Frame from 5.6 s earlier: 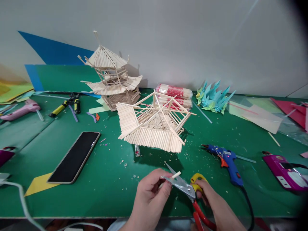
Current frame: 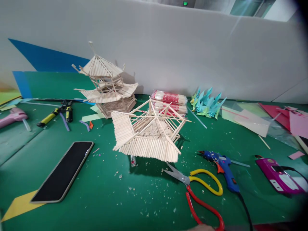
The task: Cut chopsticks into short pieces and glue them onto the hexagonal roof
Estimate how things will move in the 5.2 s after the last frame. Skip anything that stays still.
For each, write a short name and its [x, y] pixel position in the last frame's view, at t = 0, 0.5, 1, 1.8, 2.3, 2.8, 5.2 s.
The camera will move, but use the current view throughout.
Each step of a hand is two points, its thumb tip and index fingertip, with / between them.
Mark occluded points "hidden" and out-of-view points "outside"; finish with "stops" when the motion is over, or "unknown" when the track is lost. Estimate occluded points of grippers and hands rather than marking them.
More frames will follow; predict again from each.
scissors with red and yellow handles: [190, 183] [190, 183] [190, 183] [191, 182] [205, 212] [195, 209] hidden
wooden chopstick length: hidden hidden hidden [167, 196] [158, 186] [160, 189] [169, 209]

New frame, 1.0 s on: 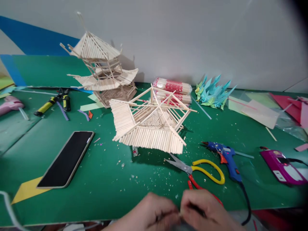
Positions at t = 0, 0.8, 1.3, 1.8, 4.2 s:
scissors with red and yellow handles: [192, 171] [192, 171] [204, 198] [195, 195] hidden
wooden chopstick length: hidden [169, 186] [160, 177] [162, 180] [173, 201]
left hand: [180, 217]/outside [175, 184]/[173, 197] [162, 176]/[165, 182] [165, 180]/[167, 185] [171, 201]/[171, 212]
right hand: [179, 211]/[186, 227] [205, 174]/[202, 169] [213, 213]/[202, 205] outside/[193, 192] unknown

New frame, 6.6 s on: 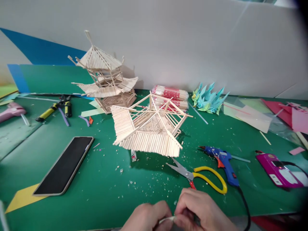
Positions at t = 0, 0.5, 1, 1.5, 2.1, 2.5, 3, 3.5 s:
wooden chopstick length: [167, 219] [161, 202] [156, 188] [151, 179] [146, 170] stops
short chopstick piece: hidden hidden [182, 183] [179, 171] [172, 177] [165, 173] [166, 167] [165, 169]
right hand: [173, 217]/[179, 223] [171, 225]/outside [186, 187]/[182, 195] [180, 174]/[179, 176] [178, 183]/[175, 182] [200, 184]/[197, 177] [206, 180]/[202, 176] [226, 170]/[227, 166]

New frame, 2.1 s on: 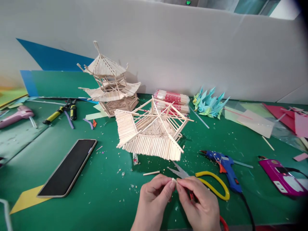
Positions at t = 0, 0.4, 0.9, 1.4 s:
short chopstick piece: [174, 181] [166, 176] [168, 171] [166, 172]
left hand: [176, 183]/[179, 191] [168, 176]/[168, 183] [167, 174]/[169, 179] [165, 176]/[168, 178]
right hand: [179, 187]/[176, 186] [201, 188]/[198, 182] [208, 186]/[204, 181] [228, 175]/[229, 172]

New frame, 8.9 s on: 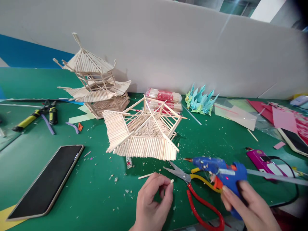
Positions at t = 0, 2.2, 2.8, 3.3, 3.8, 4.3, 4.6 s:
short chopstick piece: [172, 182] [181, 158] [177, 156] stops
left hand: [169, 184]/[171, 192] [174, 170]/[175, 177] [171, 161]/[174, 165] [171, 159]/[173, 165] stops

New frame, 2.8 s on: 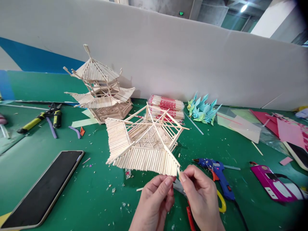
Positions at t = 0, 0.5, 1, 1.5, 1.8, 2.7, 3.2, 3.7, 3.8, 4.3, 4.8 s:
wooden chopstick length: [141, 189] [141, 189] [141, 189] [141, 189] [141, 189] [141, 189] [141, 189] [150, 191] [151, 190] [154, 201] outside
left hand: [172, 177]/[175, 182] [172, 175]/[174, 182] [171, 174]/[174, 182] [171, 174]/[173, 181] [172, 175]/[172, 182] [173, 175]/[173, 183] [180, 202]/[181, 209] [143, 196]/[148, 192] [144, 193]/[148, 192] [151, 202]/[154, 205] [194, 228]/[188, 229]
right hand: [181, 174]/[183, 187] [180, 172]/[184, 188] [181, 173]/[181, 187] [180, 174]/[178, 184] [179, 174]/[178, 184] [178, 174]/[178, 184] [195, 174]/[188, 181] [209, 194]/[208, 188] [209, 196]/[207, 190] [199, 198]/[197, 192] [191, 210]/[185, 211]

